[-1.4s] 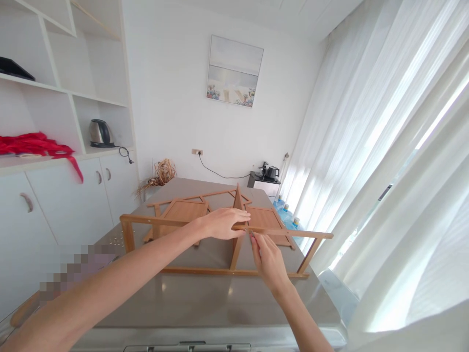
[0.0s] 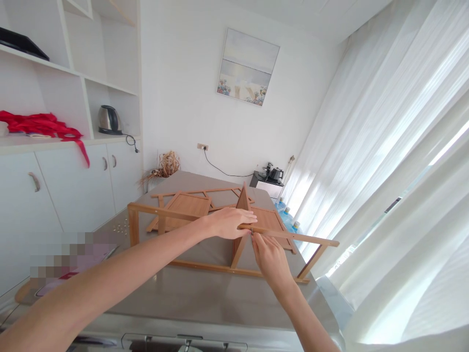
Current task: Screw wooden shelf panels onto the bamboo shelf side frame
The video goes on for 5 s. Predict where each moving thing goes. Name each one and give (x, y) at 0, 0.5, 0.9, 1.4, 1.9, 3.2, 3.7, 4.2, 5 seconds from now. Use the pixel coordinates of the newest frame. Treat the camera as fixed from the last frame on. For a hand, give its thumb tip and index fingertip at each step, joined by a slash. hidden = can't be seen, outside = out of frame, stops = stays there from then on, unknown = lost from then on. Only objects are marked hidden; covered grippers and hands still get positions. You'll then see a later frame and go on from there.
small metal hex key: (253, 232) (252, 232) (252, 232) (251, 232) (251, 233) (256, 233) hidden hidden (246, 279)
small brass screw: hidden hidden hidden hidden hidden hidden hidden (129, 203) (232, 275)
left hand: (251, 232)/(259, 225) (250, 232)/(258, 225) (250, 233)/(258, 225) (250, 232)/(258, 224) (249, 232)/(258, 225) (176, 166)/(180, 162) (122, 216)/(126, 212) (130, 211)/(126, 209) (230, 276)/(232, 279)
right hand: (254, 239)/(254, 247) (261, 240)/(256, 245) (258, 240)/(257, 249) (259, 241)/(255, 247) (255, 239)/(255, 248) (256, 243)/(252, 236) unknown

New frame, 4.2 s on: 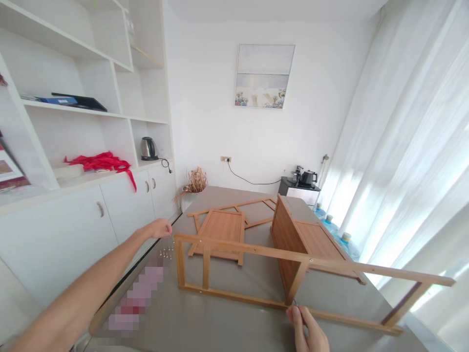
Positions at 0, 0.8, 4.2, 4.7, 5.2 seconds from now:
small metal hex key: hidden (313, 326) hidden (295, 314) (293, 312)
small brass screw: (171, 226) (297, 323) (290, 303) stops
left hand: (172, 234)/(170, 233) (293, 323)/(296, 327) (282, 301)/(281, 294) (282, 303)/(278, 301) (285, 306)/(278, 300)

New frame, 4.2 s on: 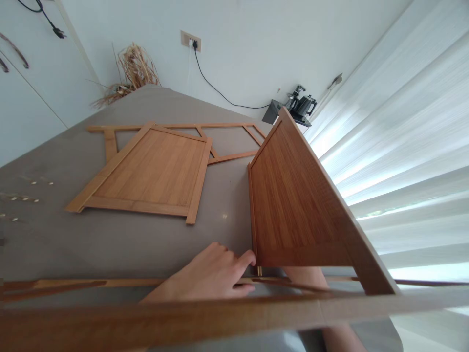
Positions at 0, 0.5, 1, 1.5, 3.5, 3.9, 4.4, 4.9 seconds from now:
small metal hex key: hidden (267, 300) (265, 300) (272, 309) hidden hidden (274, 301) (278, 313)
small brass screw: (259, 271) (256, 290) (259, 294) (261, 303) hidden (259, 271) (264, 295) (267, 311)
left hand: (251, 286)/(251, 267) (252, 294)/(244, 283) (257, 305)/(244, 284) (255, 309)/(245, 283) (249, 282)/(257, 250) (248, 281)/(255, 252) (259, 298)/(260, 267) (261, 306)/(264, 278)
right hand: (275, 242)/(274, 238) (263, 306)/(260, 306) (264, 304)/(260, 293) (272, 313)/(268, 316) unknown

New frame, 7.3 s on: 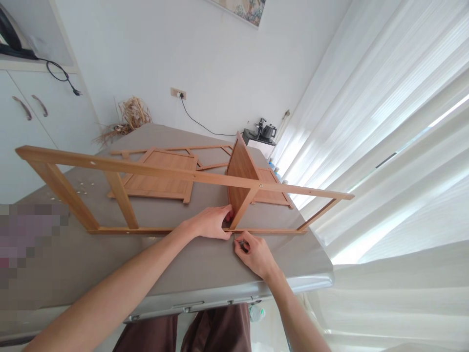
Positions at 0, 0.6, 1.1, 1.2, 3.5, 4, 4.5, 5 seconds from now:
left hand: (229, 234)/(231, 220) (231, 233)/(232, 220) (232, 233)/(235, 218) (232, 234)/(235, 218) (227, 226)/(227, 215) (227, 225)/(228, 215) (227, 224)/(228, 215) (229, 229)/(228, 216)

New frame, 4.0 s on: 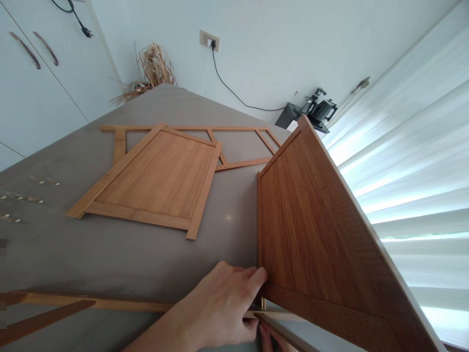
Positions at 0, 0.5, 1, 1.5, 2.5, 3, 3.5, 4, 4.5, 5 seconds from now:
small brass screw: hidden hidden (266, 342) outside outside outside outside outside outside outside
left hand: (256, 322)/(259, 294) (256, 321)/(259, 292) (260, 346)/(261, 306) outside/(261, 320) outside/(263, 321) outside/(263, 325) outside/(262, 325) outside/(263, 325) outside/(261, 323) outside/(262, 322)

